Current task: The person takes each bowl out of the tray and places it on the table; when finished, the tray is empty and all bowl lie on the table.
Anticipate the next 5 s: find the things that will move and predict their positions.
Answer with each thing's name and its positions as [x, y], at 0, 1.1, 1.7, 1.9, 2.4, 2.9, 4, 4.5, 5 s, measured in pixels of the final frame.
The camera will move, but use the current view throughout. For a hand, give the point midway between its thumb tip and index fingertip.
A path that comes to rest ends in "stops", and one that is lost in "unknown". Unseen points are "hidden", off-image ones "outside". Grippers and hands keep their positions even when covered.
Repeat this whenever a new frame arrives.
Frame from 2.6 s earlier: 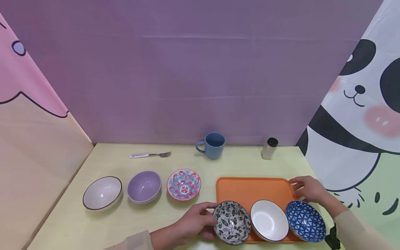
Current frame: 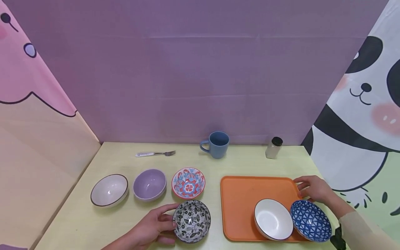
left hand: [173, 212] [170, 210] [194, 196] [207, 195] [231, 197] [243, 205] [254, 214] stops

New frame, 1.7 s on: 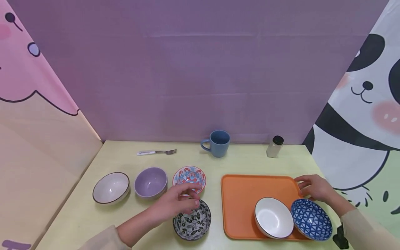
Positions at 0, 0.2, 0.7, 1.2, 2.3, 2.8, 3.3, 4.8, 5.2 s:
white bowl with dark rim: [274, 218] [274, 218] [274, 218] [274, 218] [274, 218] [275, 219] [274, 220] [264, 214] [257, 203]
left hand: [194, 193] [207, 192] [232, 195] [244, 203] [255, 213] [255, 212] [252, 212] [243, 202] [235, 193]

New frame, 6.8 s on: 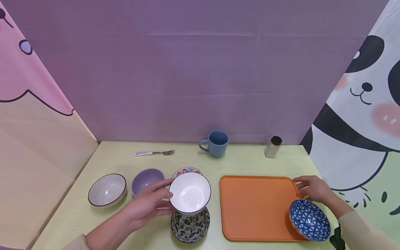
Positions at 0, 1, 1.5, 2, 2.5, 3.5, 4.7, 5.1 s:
white bowl with dark rim: [190, 193] [151, 209] [146, 217] [145, 223] [147, 222] [147, 221] [149, 216] [149, 216]
left hand: [168, 185] [133, 204] [129, 214] [128, 219] [128, 219] [128, 217] [151, 183] [176, 178]

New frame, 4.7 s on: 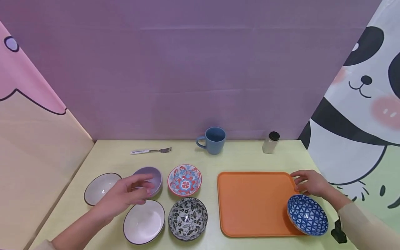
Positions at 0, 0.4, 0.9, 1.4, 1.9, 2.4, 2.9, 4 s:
left hand: [148, 182] [173, 176] [202, 173] [230, 178] [253, 193] [268, 201] [277, 208] [282, 211]

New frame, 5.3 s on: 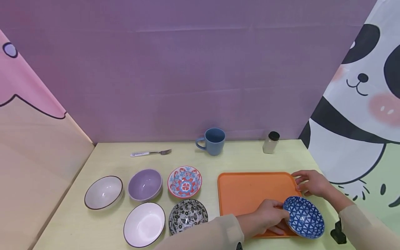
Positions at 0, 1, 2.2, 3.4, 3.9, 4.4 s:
blue triangle-patterned bowl: [304, 217] [291, 216] [273, 200] [228, 191] [207, 188] [180, 186]
left hand: [281, 212] [271, 207] [249, 191] [205, 185] [186, 184] [160, 184]

